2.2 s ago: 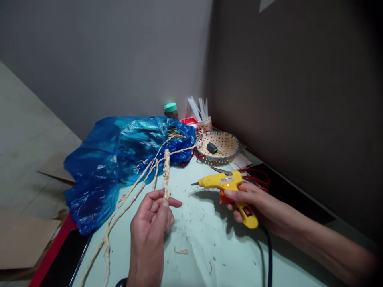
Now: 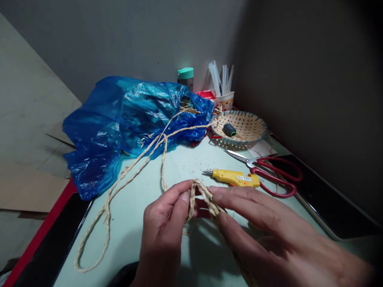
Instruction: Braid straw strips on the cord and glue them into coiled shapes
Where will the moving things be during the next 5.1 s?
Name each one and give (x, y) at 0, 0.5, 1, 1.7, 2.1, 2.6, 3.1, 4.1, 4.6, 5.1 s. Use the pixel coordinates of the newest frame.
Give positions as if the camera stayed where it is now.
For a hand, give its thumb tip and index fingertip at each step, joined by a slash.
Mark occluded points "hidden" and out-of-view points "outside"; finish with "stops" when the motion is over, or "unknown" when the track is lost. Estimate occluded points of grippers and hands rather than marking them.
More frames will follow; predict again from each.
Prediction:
braided straw coil: (218, 215) (204, 205) (202, 203) (200, 235) (205, 237) (207, 231) (213, 218) (216, 202) (210, 208) (214, 202)
left hand: (194, 190)/(198, 182) (196, 187)/(200, 183) (204, 191)/(199, 182) (213, 195)/(199, 173) (218, 200)/(202, 174) (214, 200)/(197, 170) (211, 211)/(214, 173) (210, 211)/(214, 192) (206, 211)/(212, 198) (221, 205)/(217, 203)
right hand: (220, 213)/(200, 200) (217, 242)/(202, 217) (222, 249)/(196, 227) (232, 196)/(219, 184) (226, 202)/(214, 199) (223, 196)/(213, 184) (242, 176)/(233, 178) (241, 210)/(227, 175) (256, 159)/(256, 165) (252, 164)/(270, 195)

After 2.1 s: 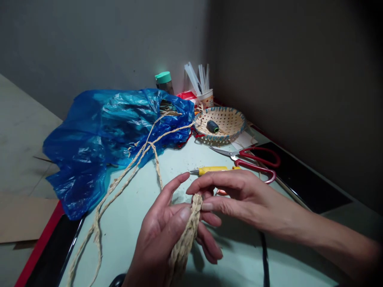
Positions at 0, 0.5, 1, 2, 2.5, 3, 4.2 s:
braided straw coil: (184, 238) (186, 231) (187, 218) (193, 201) (188, 208) (192, 202) (185, 218)
left hand: (194, 199)/(185, 175) (191, 200)/(178, 173) (190, 211)/(180, 175) (189, 211)/(189, 192) (186, 211)/(188, 198) (196, 204)/(197, 202) (184, 198)/(186, 193)
right hand: (200, 201)/(190, 199) (199, 194)/(190, 185) (213, 172)/(206, 176) (209, 206)/(193, 175) (221, 155)/(223, 161) (217, 161)/(239, 187) (214, 158)/(230, 174)

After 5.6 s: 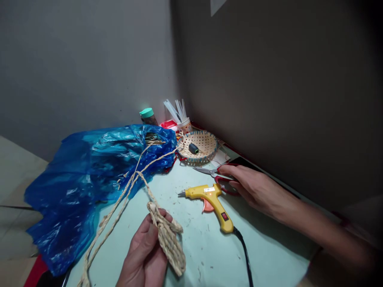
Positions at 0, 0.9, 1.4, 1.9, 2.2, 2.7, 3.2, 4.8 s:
braided straw coil: (169, 241) (161, 230) (175, 241) (179, 241) (180, 239) (188, 243) (192, 247) (182, 271)
red-handled scissors: (220, 175) (188, 231) (183, 246) (186, 246) (191, 244) (200, 250) (202, 257) (205, 182)
left hand: (160, 220)/(156, 211) (162, 227)/(160, 222) (180, 235)/(174, 238) (183, 240)/(176, 250) (184, 248)/(178, 237) (191, 250)/(185, 238) (202, 253)/(192, 243) (181, 242)/(194, 245)
right hand: (230, 181)/(218, 175) (201, 253)/(182, 213) (198, 264)/(169, 219) (199, 266)/(173, 232) (204, 261)/(185, 239) (216, 260)/(199, 245) (215, 261)/(205, 258) (205, 188)/(201, 188)

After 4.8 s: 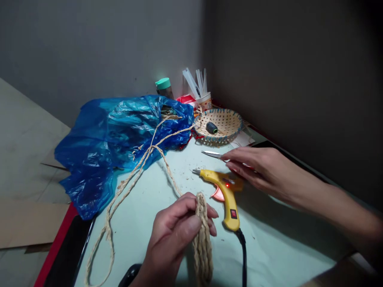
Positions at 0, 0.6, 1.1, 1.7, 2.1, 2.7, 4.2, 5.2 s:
braided straw coil: (202, 238) (198, 224) (199, 213) (193, 201) (193, 203) (196, 203) (184, 197) (200, 212)
left hand: (202, 212)/(216, 217) (205, 208)/(215, 223) (207, 206)/(220, 210) (200, 205)/(203, 194) (194, 205)/(194, 192) (188, 205)/(194, 199) (170, 182)/(167, 186) (173, 184)/(181, 193)
right hand: (228, 165)/(221, 165) (207, 198)/(204, 199) (210, 200)/(213, 203) (215, 185)/(205, 161) (209, 197)/(202, 189) (225, 191)/(199, 147) (217, 256)/(184, 185) (203, 193)/(201, 196)

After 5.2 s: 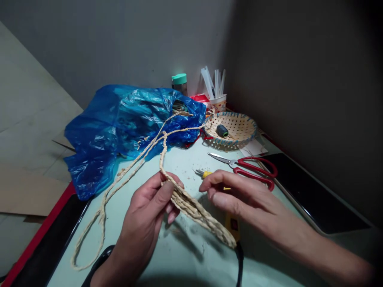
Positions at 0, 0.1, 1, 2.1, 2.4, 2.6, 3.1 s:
braided straw coil: (200, 214) (203, 221) (203, 210) (199, 206) (198, 204) (195, 202) (195, 202)
left hand: (176, 178)/(182, 189) (182, 182)/(188, 194) (209, 209)/(194, 189) (207, 209)/(190, 192) (203, 201)/(188, 187) (200, 201)/(189, 190) (199, 205)/(198, 178)
right hand: (207, 194)/(203, 196) (201, 203)/(201, 204) (205, 206)/(209, 202) (201, 207)/(208, 209) (206, 197)/(211, 199) (208, 195)/(210, 197) (213, 192)/(205, 193)

